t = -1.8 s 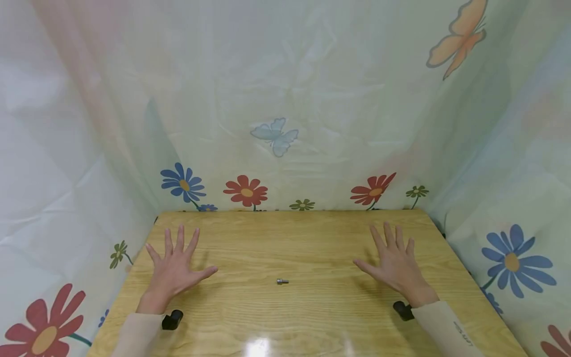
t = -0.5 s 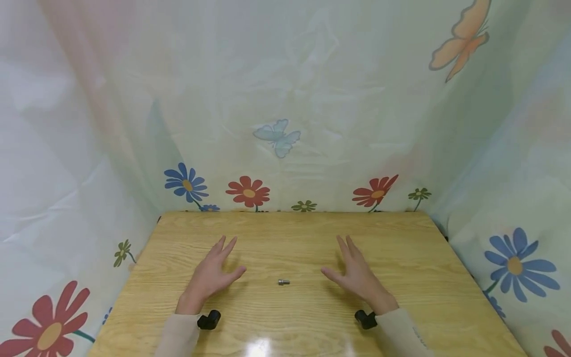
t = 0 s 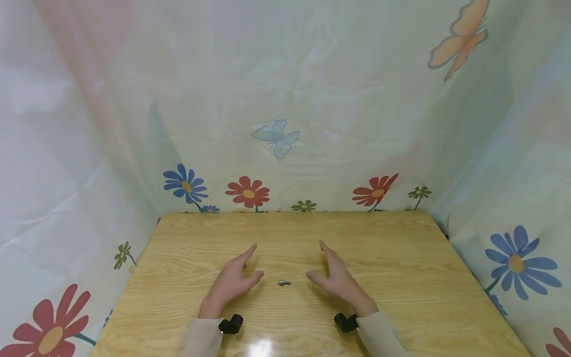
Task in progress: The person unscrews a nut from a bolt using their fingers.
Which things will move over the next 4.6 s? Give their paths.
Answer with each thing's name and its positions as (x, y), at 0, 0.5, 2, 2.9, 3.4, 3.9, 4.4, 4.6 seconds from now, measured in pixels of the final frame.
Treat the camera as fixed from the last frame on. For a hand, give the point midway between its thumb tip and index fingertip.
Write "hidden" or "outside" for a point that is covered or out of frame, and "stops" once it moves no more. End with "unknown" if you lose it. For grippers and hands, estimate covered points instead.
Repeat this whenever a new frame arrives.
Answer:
silver metal bolt: (285, 283) (285, 283) (284, 284) (286, 264) stops
small silver nut: (282, 283) (282, 283) (282, 284) (284, 264) stops
left hand: (272, 258) (283, 267) (293, 284) (296, 264) stops
right hand: (327, 256) (313, 264) (299, 286) (302, 264) stops

